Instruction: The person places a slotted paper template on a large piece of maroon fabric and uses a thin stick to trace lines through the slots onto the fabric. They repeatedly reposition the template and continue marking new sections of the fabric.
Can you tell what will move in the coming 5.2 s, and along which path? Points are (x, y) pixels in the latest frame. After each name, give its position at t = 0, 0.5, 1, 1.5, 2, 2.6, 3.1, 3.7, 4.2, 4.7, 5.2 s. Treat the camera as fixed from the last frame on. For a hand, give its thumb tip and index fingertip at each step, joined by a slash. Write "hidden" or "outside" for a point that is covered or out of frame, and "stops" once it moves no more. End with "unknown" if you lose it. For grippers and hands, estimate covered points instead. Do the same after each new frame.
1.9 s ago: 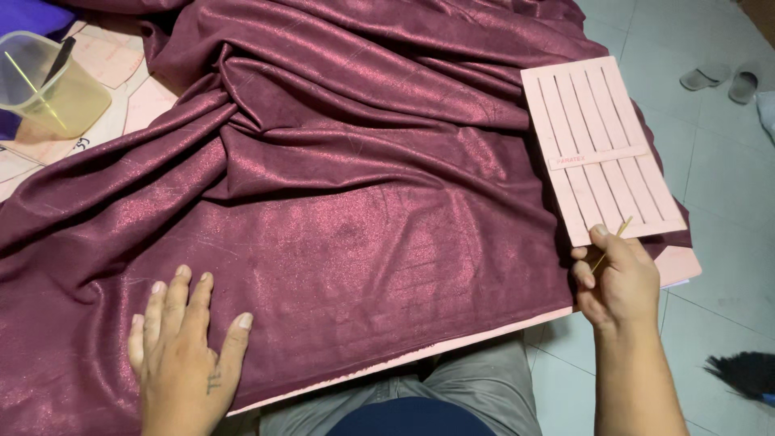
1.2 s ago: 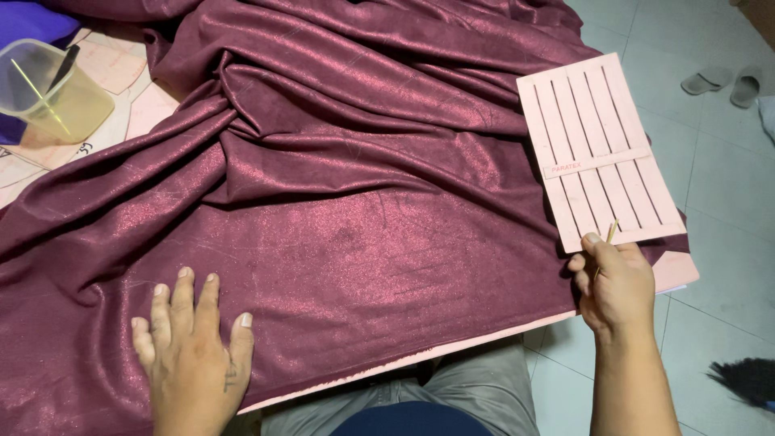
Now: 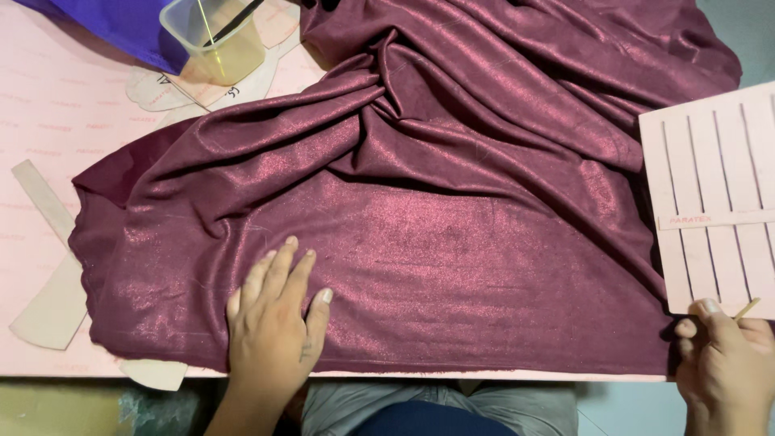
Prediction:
pink slotted paper template: (724, 206) (703, 201) (650, 203) (575, 291) (661, 310) (567, 338) (519, 317) (502, 311) (476, 312) (473, 318) (457, 323)
thin gold marking stick: (740, 315) (726, 303) (709, 320) (761, 349) outside (740, 361) (671, 352) (652, 347) (628, 342) (610, 346) (561, 329)
left hand: (327, 296)/(309, 257) (351, 279)/(326, 232) (319, 278)/(302, 231) (368, 309)/(364, 268) (407, 366)/(384, 297) (392, 350)/(378, 288) (377, 335)/(380, 285) (373, 332)/(380, 285) (366, 342)/(371, 291) (364, 343)/(368, 291) (350, 348)/(352, 295)
right hand: (706, 305)/(700, 315) (697, 293)/(694, 300) (681, 313)/(676, 309) (682, 334)/(673, 321) outside/(760, 361) (704, 366)/(683, 355) (631, 351)/(626, 341) (611, 343)/(604, 334) (590, 337)/(587, 326) (589, 346)/(588, 335) (581, 377)/(582, 357)

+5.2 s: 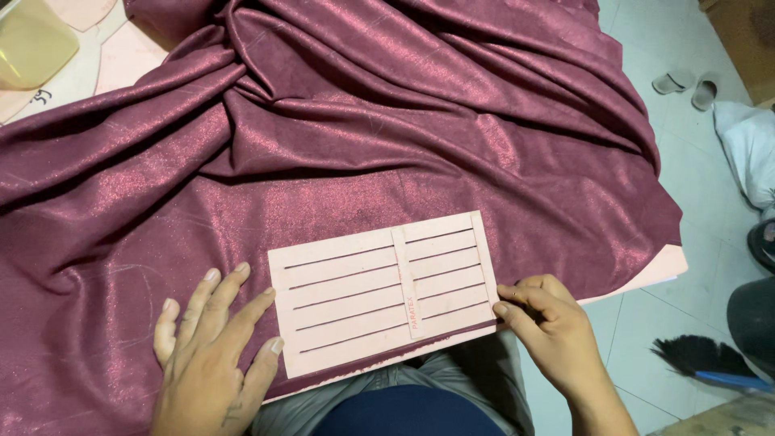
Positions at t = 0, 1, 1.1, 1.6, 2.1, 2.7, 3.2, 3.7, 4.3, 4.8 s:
pink slotted paper template: (385, 292) (413, 268) (417, 268) (424, 268) (422, 270) (425, 274) (424, 272) (421, 276) (414, 274) (563, 143)
thin gold marking stick: (479, 271) (375, 262) (370, 258) (378, 262) (383, 267) (446, 253) (386, 264) (415, 269) (522, 225) (647, 216)
left hand: (279, 348)/(268, 294) (380, 353)/(375, 323) (378, 344)/(376, 326) (391, 344)/(387, 328) (391, 341)/(390, 316) (391, 343)/(393, 313) (385, 347)/(385, 332) (385, 348)/(387, 317) (374, 348)/(383, 306) (348, 360)/(326, 320)
right hand: (503, 309)/(502, 291) (374, 269)/(359, 266) (362, 266)/(349, 265) (385, 276)/(379, 261) (380, 274)/(376, 267) (422, 261)/(421, 254) (370, 276)/(366, 264) (402, 275)/(401, 264) (508, 230)/(499, 225) (615, 221)/(610, 231)

